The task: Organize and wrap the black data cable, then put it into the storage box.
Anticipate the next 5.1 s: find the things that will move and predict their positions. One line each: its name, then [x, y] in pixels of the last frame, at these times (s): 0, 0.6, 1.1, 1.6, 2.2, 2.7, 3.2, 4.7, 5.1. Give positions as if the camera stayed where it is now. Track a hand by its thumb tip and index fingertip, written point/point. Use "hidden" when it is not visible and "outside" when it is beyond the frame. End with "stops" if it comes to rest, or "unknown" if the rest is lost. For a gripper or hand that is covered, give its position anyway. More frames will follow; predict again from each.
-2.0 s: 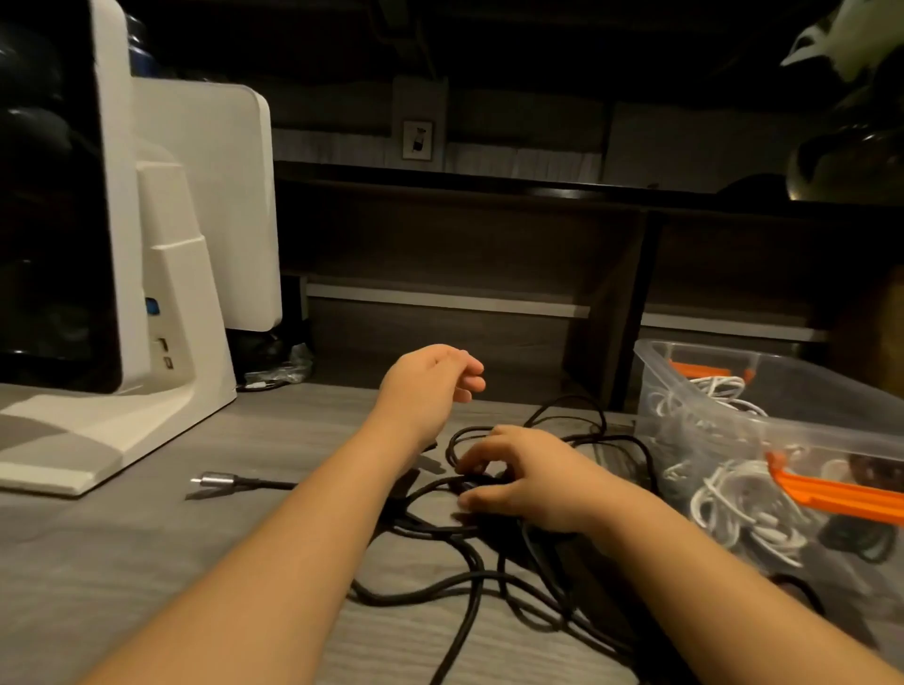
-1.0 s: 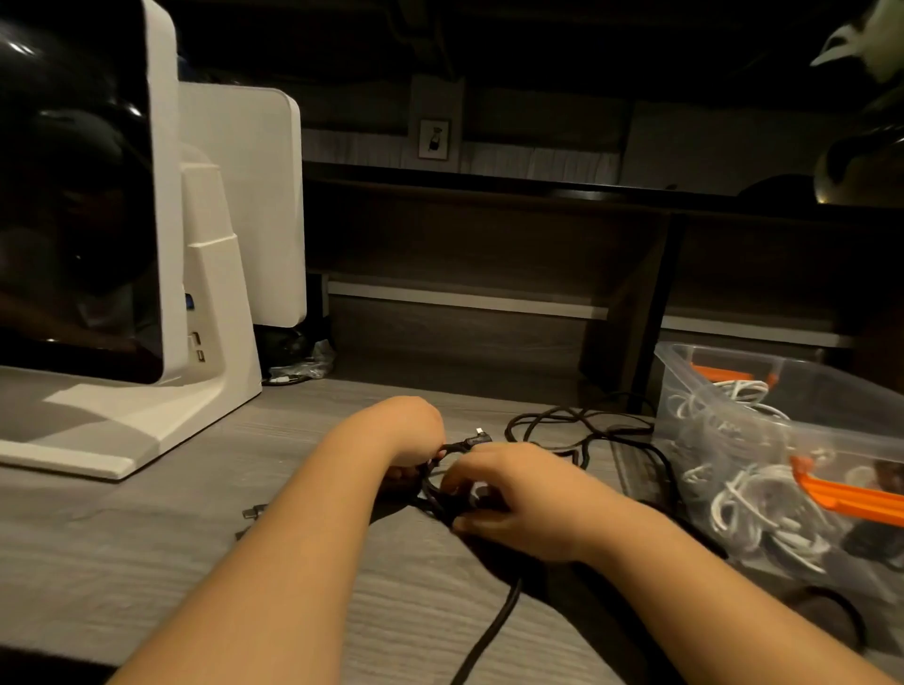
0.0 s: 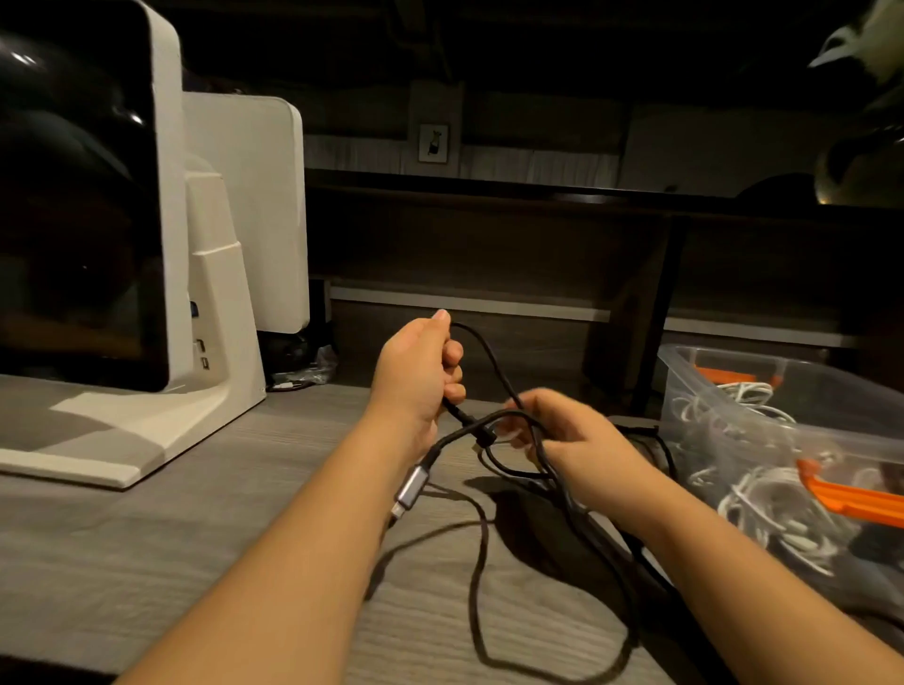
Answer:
black data cable: [501, 419] [512, 434] [491, 445] [519, 434] [528, 473] [533, 448] [528, 446] [482, 448] [492, 446]
left hand: [443, 315]/[453, 338] [458, 322]/[505, 336] [351, 338]/[396, 350] [414, 317]/[447, 338] [583, 440]/[594, 441] [521, 361]/[536, 405] [411, 326]/[440, 339] [351, 333]/[355, 312] [525, 351]/[531, 403]
right hand: [525, 444]/[494, 414] [518, 403]/[508, 426] [525, 478]/[500, 478] [539, 426]/[537, 438] [539, 391]/[547, 398] [540, 388]/[522, 396] [583, 388]/[567, 389] [491, 483]/[466, 476] [512, 441]/[523, 435]

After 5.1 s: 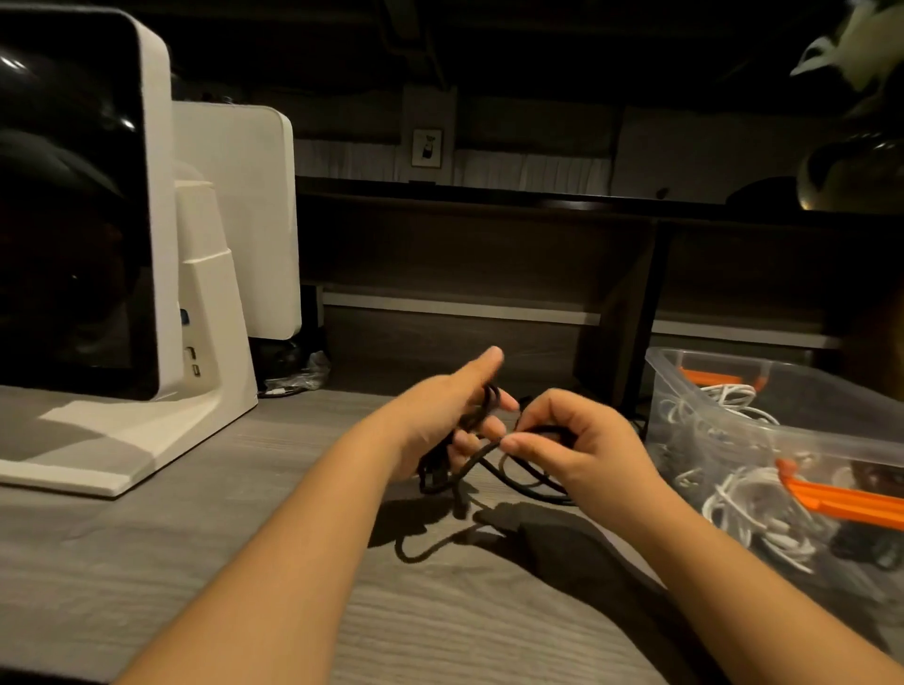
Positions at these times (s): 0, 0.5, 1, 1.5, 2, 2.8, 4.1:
black data cable: [480, 449] [501, 485] [521, 448] [498, 448] [451, 405] [496, 494] [511, 450]
left hand: [512, 355]/[519, 406] [579, 444]/[581, 471] [518, 372]/[533, 391] [490, 360]/[527, 388] [357, 312]/[378, 315] [548, 459]/[559, 456] [504, 355]/[545, 381]
right hand: [499, 444]/[511, 438] [541, 404]/[545, 412] [566, 383]/[565, 392] [504, 416]/[497, 438] [520, 439]/[535, 463] [518, 416]/[508, 428] [518, 414]/[504, 439]

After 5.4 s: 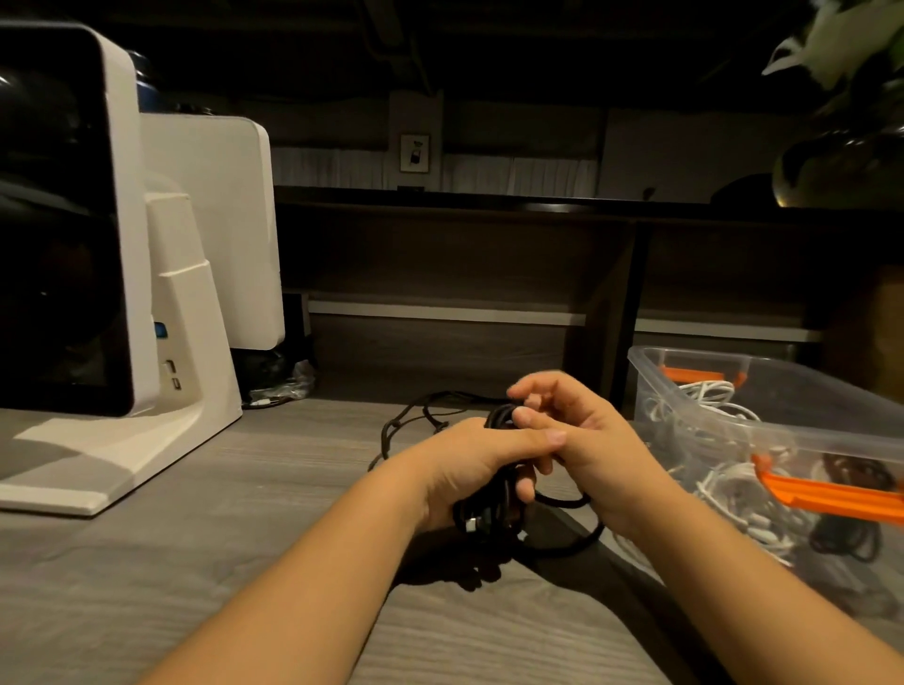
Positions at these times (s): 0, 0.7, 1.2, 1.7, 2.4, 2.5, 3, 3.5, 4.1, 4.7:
black data cable: [494, 494] [471, 433] [392, 389] [456, 460] [473, 421] [473, 419] [443, 391] [374, 408] [476, 482] [498, 448]
left hand: [567, 437]/[555, 470] [434, 337]/[475, 362] [373, 330]/[383, 346] [516, 368]/[506, 417] [450, 347]/[493, 370] [449, 341]/[500, 369] [425, 330]/[443, 337] [363, 326]/[368, 336] [540, 406]/[535, 443] [492, 361]/[517, 389]
right hand: [515, 412]/[503, 400] [528, 392]/[506, 420] [520, 424]/[533, 459] [543, 399]/[536, 412] [530, 408]/[511, 428] [521, 410]/[507, 438] [494, 443]/[485, 463] [524, 437]/[518, 445] [534, 400]/[543, 426] [514, 431]/[497, 370]

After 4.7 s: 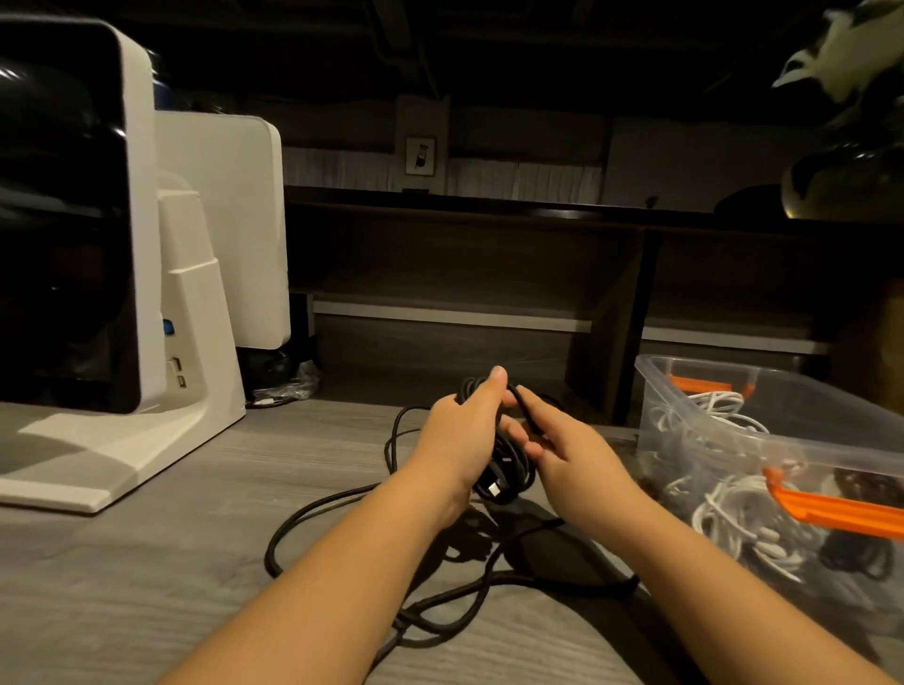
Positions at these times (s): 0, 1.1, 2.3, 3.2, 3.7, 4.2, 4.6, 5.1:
black data cable: [504, 455] [420, 434] [487, 437] [493, 501] [491, 446] [498, 454] [407, 413] [496, 494]
left hand: [500, 366]/[525, 395] [441, 378]/[436, 374] [506, 363]/[526, 387] [567, 489]/[545, 484] [501, 369]/[511, 399] [526, 394]/[540, 416] [401, 346]/[398, 349] [553, 478]/[557, 478]
right hand: [521, 437]/[504, 375] [536, 452]/[517, 450] [510, 438]/[508, 473] [549, 406]/[528, 415] [528, 417]/[524, 435] [502, 465]/[491, 481] [522, 447]/[511, 467] [509, 444]/[524, 420]

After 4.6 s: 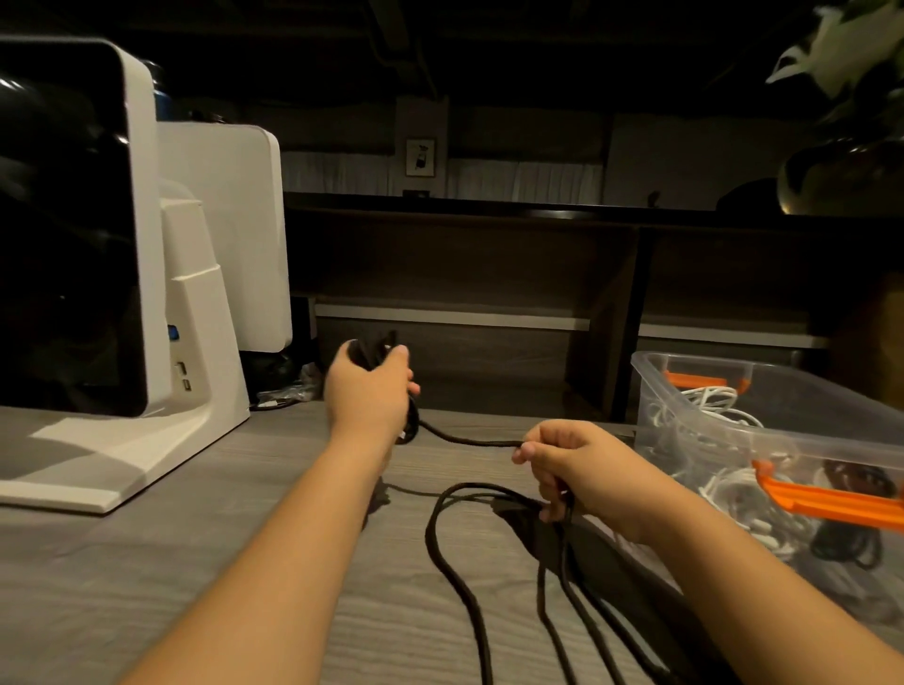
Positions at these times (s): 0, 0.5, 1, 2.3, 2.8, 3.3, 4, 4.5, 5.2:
black data cable: [405, 412] [492, 489] [532, 490] [536, 500] [450, 422] [469, 457] [534, 481] [502, 447] [481, 448]
left hand: [399, 347]/[396, 349] [548, 473]/[551, 473] [598, 444]/[589, 463] [570, 475]/[579, 461] [454, 378]/[454, 386] [537, 432]/[514, 425] [571, 452]/[573, 432] [528, 402]/[527, 398] [490, 487]/[506, 440]
right hand: [518, 444]/[508, 463] [504, 441]/[518, 417] [579, 364]/[563, 407] [526, 385]/[496, 385] [493, 484]/[496, 497] [543, 406]/[527, 403] [521, 408]/[514, 399] [528, 406]/[499, 454] [513, 428]/[509, 442]

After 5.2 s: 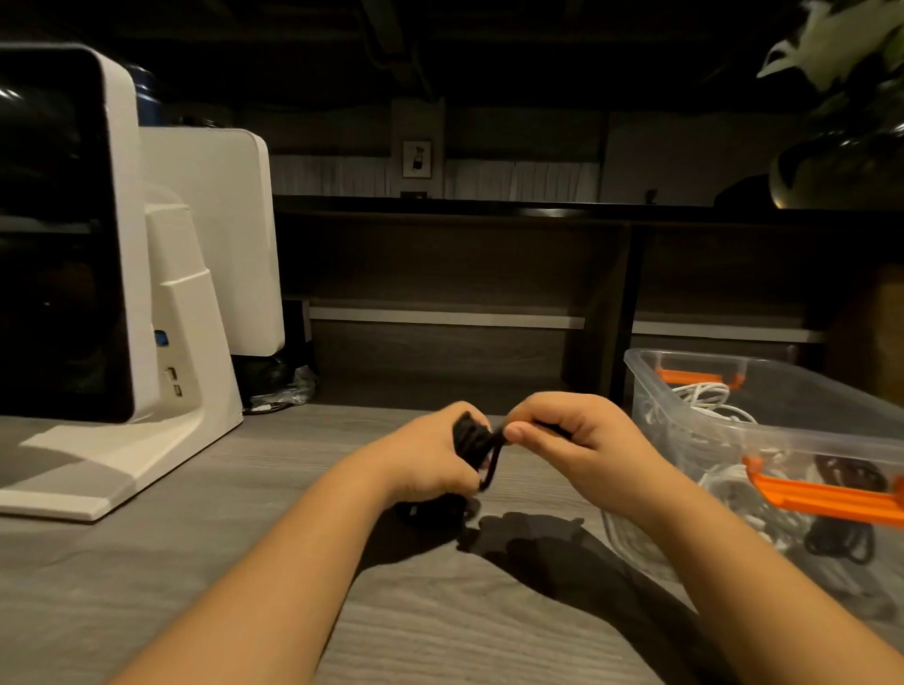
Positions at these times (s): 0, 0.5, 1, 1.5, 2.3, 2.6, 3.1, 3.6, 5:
black data cable: [470, 449] [498, 459] [501, 447] [510, 459] [466, 435] [461, 430] [468, 448] [476, 455] [509, 438]
left hand: [481, 488]/[497, 440] [518, 500]/[535, 468] [503, 494]/[516, 443] [538, 478]/[538, 477] [478, 411]/[471, 404] [462, 407]/[447, 406] [479, 414]/[484, 425] [482, 427]/[485, 433] [513, 405]/[522, 398]
right hand: [502, 428]/[497, 442] [470, 433]/[472, 434] [457, 435]/[491, 445] [503, 401]/[511, 424] [498, 452]/[493, 471] [495, 434]/[495, 436] [479, 413]/[463, 405] [490, 425]/[497, 434] [524, 408]/[522, 421]

